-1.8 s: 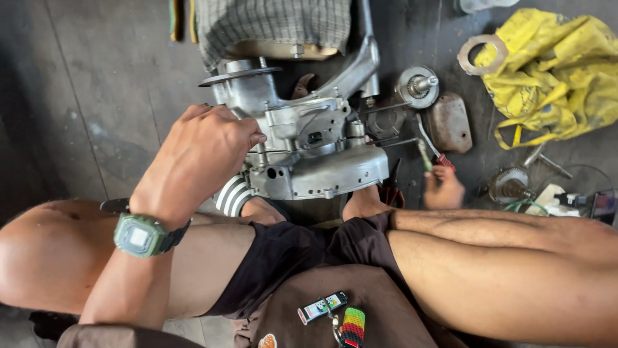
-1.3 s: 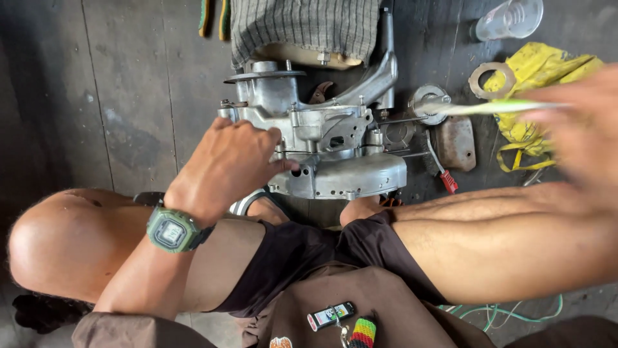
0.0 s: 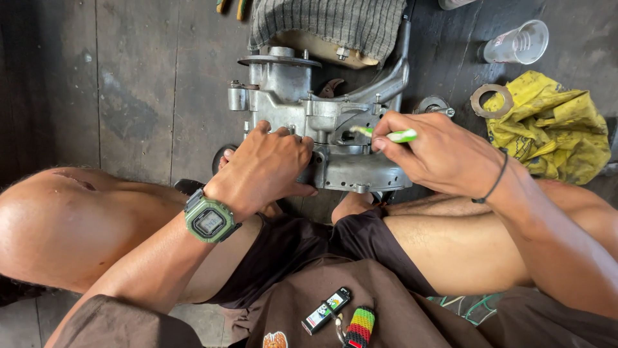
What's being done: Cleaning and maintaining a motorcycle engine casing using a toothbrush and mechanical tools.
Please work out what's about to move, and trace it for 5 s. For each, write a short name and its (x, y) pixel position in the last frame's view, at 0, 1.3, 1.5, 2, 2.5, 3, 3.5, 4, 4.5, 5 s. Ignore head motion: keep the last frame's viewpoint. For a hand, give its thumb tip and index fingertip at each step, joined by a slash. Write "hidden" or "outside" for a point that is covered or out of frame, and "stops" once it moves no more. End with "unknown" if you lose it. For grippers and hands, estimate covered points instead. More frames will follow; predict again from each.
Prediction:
green and white toothbrush: (384, 133) (369, 135) (364, 136) (345, 125) (395, 102) (420, 90) (416, 85) (349, 115) (337, 152) (349, 122)
right hand: (382, 144)/(383, 142) (383, 134)/(381, 142) (368, 136)/(379, 142) (343, 135)/(360, 133) (390, 108)/(398, 107) (430, 89)/(428, 86) (424, 85)/(425, 76) (351, 109)/(355, 101) (355, 146)/(340, 140) (345, 123)/(361, 116)

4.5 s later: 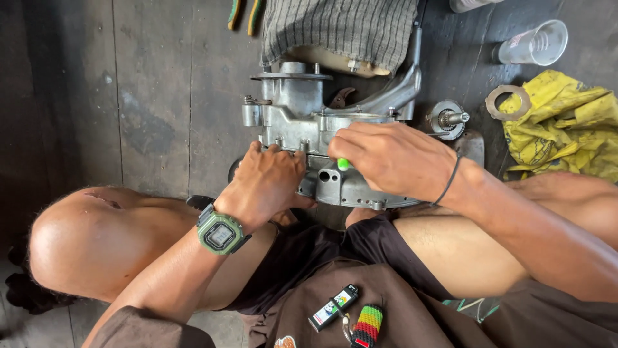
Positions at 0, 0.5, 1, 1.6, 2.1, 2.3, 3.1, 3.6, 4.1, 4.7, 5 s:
green and white toothbrush: (343, 163) (354, 134) (351, 125) (351, 126) (347, 138) (353, 114) (436, 157) (416, 158) (402, 165) (388, 156) (394, 151)
left hand: (307, 202)/(291, 162) (316, 202)/(291, 161) (305, 195)/(291, 163) (300, 198)/(285, 169) (303, 195)/(284, 169) (304, 197)/(285, 171) (283, 163)/(278, 171) (292, 179)/(280, 168) (284, 170)/(274, 169) (295, 189)/(280, 157) (304, 201)/(302, 155)
right hand: (360, 158)/(344, 153) (349, 136)/(364, 129) (356, 121)/(353, 112) (372, 120)/(356, 121) (356, 136)/(349, 127) (359, 111)/(356, 100) (460, 170)/(455, 157) (444, 158)/(424, 156) (424, 164)/(418, 162) (411, 157)/(413, 159) (421, 150)/(416, 150)

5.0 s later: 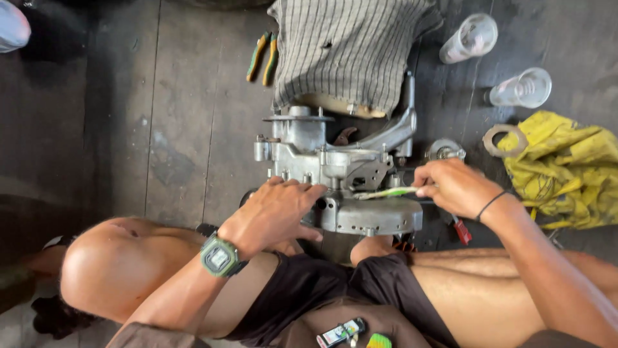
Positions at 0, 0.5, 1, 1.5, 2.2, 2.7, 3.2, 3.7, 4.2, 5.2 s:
green and white toothbrush: (401, 191) (459, 212) (399, 254) (394, 254) (446, 214) (392, 153) (315, 127) (336, 124) (338, 119) (293, 132)
left hand: (315, 238)/(313, 195) (322, 235)/(325, 193) (323, 235)/(320, 201) (324, 238)/(330, 195) (331, 229)/(323, 190) (293, 258)/(291, 243) outside outside outside/(184, 324) outside
right hand: (427, 191)/(422, 191) (484, 247)/(472, 215) (411, 287)/(403, 248) (404, 294)/(403, 248) (409, 228)/(421, 230) (414, 157)/(423, 151) (326, 128)/(331, 125) (351, 126)/(358, 123) (354, 120)/(363, 119) (308, 131)/(316, 122)

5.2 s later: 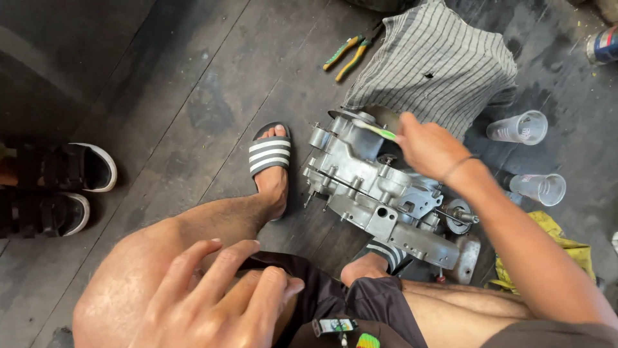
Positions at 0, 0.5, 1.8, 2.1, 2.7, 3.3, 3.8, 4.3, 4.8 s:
green and white toothbrush: (385, 133) (354, 126) (367, 128) (380, 135) hidden hidden hidden hidden hidden
red-handled wire brush: (441, 274) (441, 274) (441, 274) (441, 274) (441, 274) (441, 274) (456, 277) (479, 297) (435, 175)
silver engine casing: (388, 189) (388, 189) (388, 189) (388, 189) (388, 189) (388, 189) (388, 189) (384, 198) (387, 212)
left hand: (286, 276)/(271, 289) (296, 274)/(282, 282) (291, 283)/(296, 269) (303, 300)/(300, 299) (178, 253)/(174, 243) (345, 140)/(362, 126) (348, 189)/(355, 174) (324, 152)/(316, 133) (325, 156)/(315, 138)
right hand: (400, 139)/(410, 135) (372, 137)/(373, 135) (375, 133)/(386, 134) (397, 135)/(402, 135) unknown

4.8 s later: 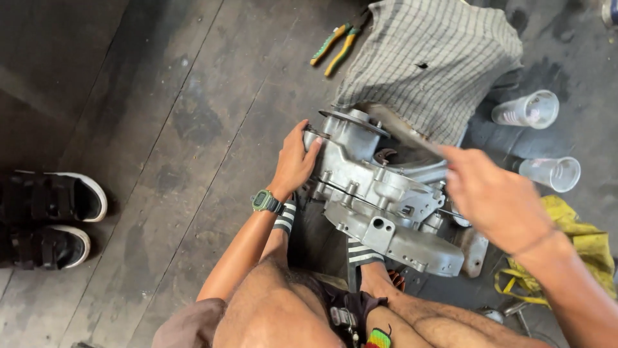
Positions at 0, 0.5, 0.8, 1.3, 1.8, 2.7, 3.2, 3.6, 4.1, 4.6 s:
red-handled wire brush: (433, 149) (360, 134) (366, 134) (356, 132) (364, 135) (392, 145) (393, 156) (390, 156) (369, 156) (364, 159)
silver engine casing: (385, 192) (393, 197) (396, 196) (395, 199) (390, 197) (382, 191) (378, 195) (375, 196) (372, 194) (372, 200)
right hand: (456, 177)/(447, 149) (364, 147)/(345, 127) (371, 150)/(353, 128) (368, 139)/(349, 120) (375, 145)/(357, 125) (419, 159)/(398, 144) (421, 162)/(402, 145) (419, 161)/(400, 146) (403, 160)/(386, 146) (398, 153)/(380, 139)

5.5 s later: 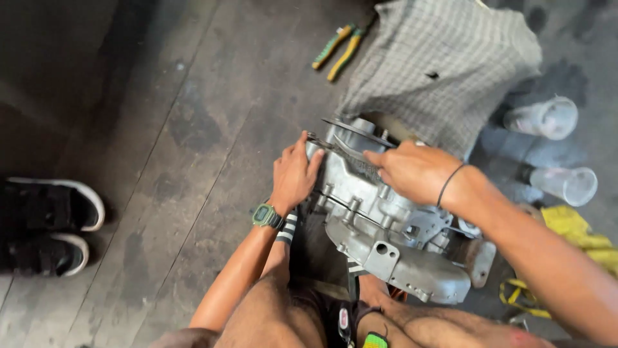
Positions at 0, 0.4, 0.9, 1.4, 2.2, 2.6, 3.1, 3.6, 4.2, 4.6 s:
red-handled wire brush: (363, 158) (343, 145) (335, 133) (334, 126) (337, 131) (341, 128) (353, 141) (330, 133) (335, 139) (337, 127)
left hand: (322, 147)/(307, 128) (318, 144)/(303, 126) (321, 142)/(309, 125) (326, 141)/(311, 126) (324, 143)/(312, 145) (297, 132)/(305, 126) (313, 134)/(310, 127) (308, 136)/(307, 133) (310, 139)/(310, 129) (313, 142)/(312, 129)
right hand: (382, 167)/(367, 164) (356, 138)/(363, 151) (359, 139)/(349, 138) (352, 128)/(353, 139) (356, 129)/(361, 140) (364, 132)/(357, 138) (384, 150)/(363, 145) (349, 138)/(350, 149) (351, 135)/(356, 149) (356, 135)/(350, 141)

